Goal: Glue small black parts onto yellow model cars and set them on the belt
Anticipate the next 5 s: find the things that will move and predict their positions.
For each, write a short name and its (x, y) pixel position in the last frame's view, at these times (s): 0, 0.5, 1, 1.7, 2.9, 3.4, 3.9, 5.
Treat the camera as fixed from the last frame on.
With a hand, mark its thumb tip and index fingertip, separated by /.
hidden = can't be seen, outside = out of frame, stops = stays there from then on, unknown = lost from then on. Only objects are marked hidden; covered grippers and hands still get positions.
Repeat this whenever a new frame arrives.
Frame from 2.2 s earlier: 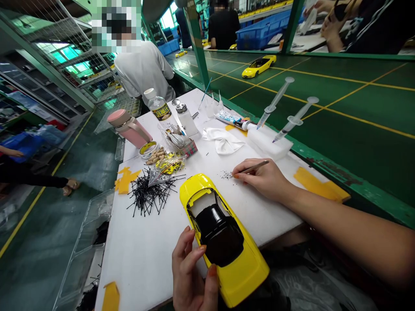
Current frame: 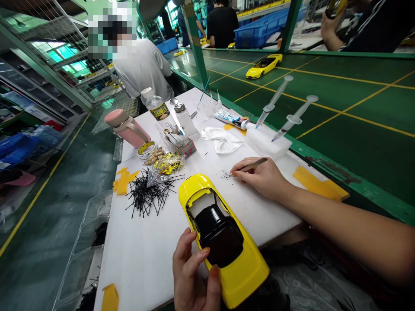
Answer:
metal tweezers: (252, 166) (251, 166) (254, 167) (236, 198) (253, 215) (248, 218) (252, 233) (256, 234)
right hand: (233, 173)/(231, 174) (232, 173)/(231, 175) (235, 174)/(232, 176) (234, 210)/(230, 219) (255, 212)/(231, 202) (255, 216)/(233, 201) (256, 221)/(235, 208) (258, 222)/(235, 215)

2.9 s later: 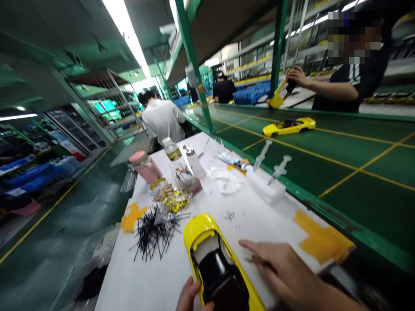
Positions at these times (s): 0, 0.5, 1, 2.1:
metal tweezers: (257, 261) (253, 264) (257, 283) (262, 286)
right hand: (259, 258)/(235, 244) (259, 262)/(237, 243) (261, 269)/(239, 251) (263, 271)/(239, 260)

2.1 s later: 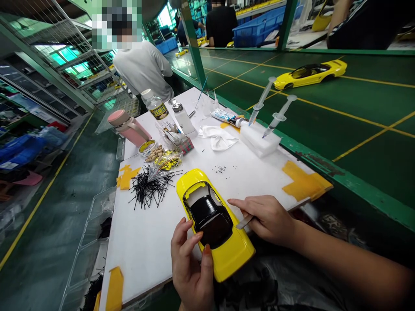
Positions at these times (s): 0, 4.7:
yellow model car with black roof: (310, 74) (263, 198)
metal tweezers: (245, 221) (301, 201)
left hand: (203, 246)/(202, 234) (135, 224)/(141, 219)
right hand: (247, 211)/(227, 205) (249, 215)/(274, 219)

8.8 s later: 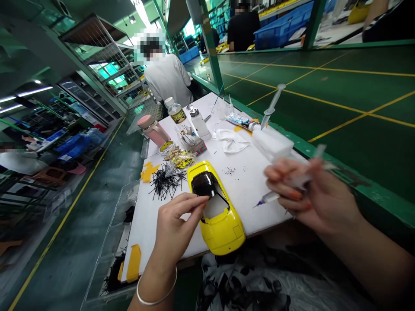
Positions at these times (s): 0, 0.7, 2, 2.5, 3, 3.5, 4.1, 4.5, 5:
yellow model car with black roof: (215, 206) (216, 204) (206, 186) stops
metal tweezers: (310, 184) (247, 162) hidden (361, 173) (327, 123) (322, 127) (238, 220) (232, 226) (225, 220)
clear glue syringe with purple tip: (292, 184) (256, 184) hidden (352, 200) (318, 132) (313, 137) (261, 200) (260, 201) (257, 200)
left hand: (202, 202)/(210, 198) (198, 195)/(204, 187) (193, 166)/(188, 174) (184, 177)/(186, 177) (216, 203)/(211, 208) (210, 202)/(203, 203) (207, 191)/(207, 187) (205, 189)/(206, 183) (201, 196)/(204, 184)
right hand: (295, 165)/(278, 179) (228, 189)/(222, 178) unknown

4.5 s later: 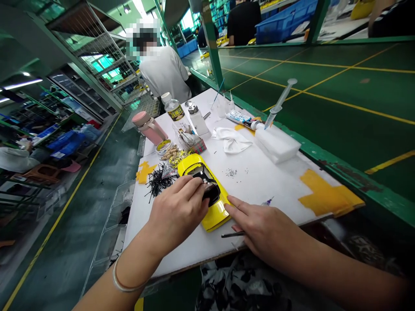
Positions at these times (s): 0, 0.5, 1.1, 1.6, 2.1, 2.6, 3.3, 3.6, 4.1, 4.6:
yellow model car with black roof: (204, 190) (203, 190) (209, 197) stops
metal tweezers: (234, 234) (227, 227) (234, 235) (265, 173) (263, 171) (263, 172) (258, 172) (257, 180) (255, 199) (252, 225)
clear glue syringe with purple tip: (265, 207) (261, 206) (256, 219) (261, 163) (258, 165) (259, 166) (256, 166) (255, 173) (278, 193) (222, 214)
thin black plastic rod: hidden hidden hidden (171, 186) (159, 183) (163, 189) (162, 183) (160, 184) (148, 184) (143, 190)
left hand: (206, 194)/(207, 188) (201, 201)/(204, 188) (196, 203)/(198, 193) (165, 185)/(172, 181) (157, 183)/(158, 178) (161, 185)/(164, 184) (162, 183)/(161, 182) (161, 183)/(160, 185) (149, 184)/(154, 191) (140, 187)/(148, 193)
right hand: (242, 221)/(222, 207) (242, 215)/(226, 217) (248, 222)/(239, 230) (288, 124)/(265, 160) (268, 144)/(256, 167) (268, 146)/(256, 168) (264, 146)/(254, 169) (261, 157)/(248, 183) (306, 169)/(282, 204) (232, 198)/(232, 225)

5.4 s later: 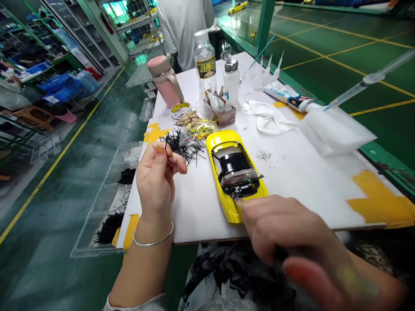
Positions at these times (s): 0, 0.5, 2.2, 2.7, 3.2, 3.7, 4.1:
clear glue syringe with purple tip: (285, 246) hidden hidden hidden outside stops
thin black plastic rod: (165, 146) (168, 147) hidden hidden hidden (274, 220) (269, 212)

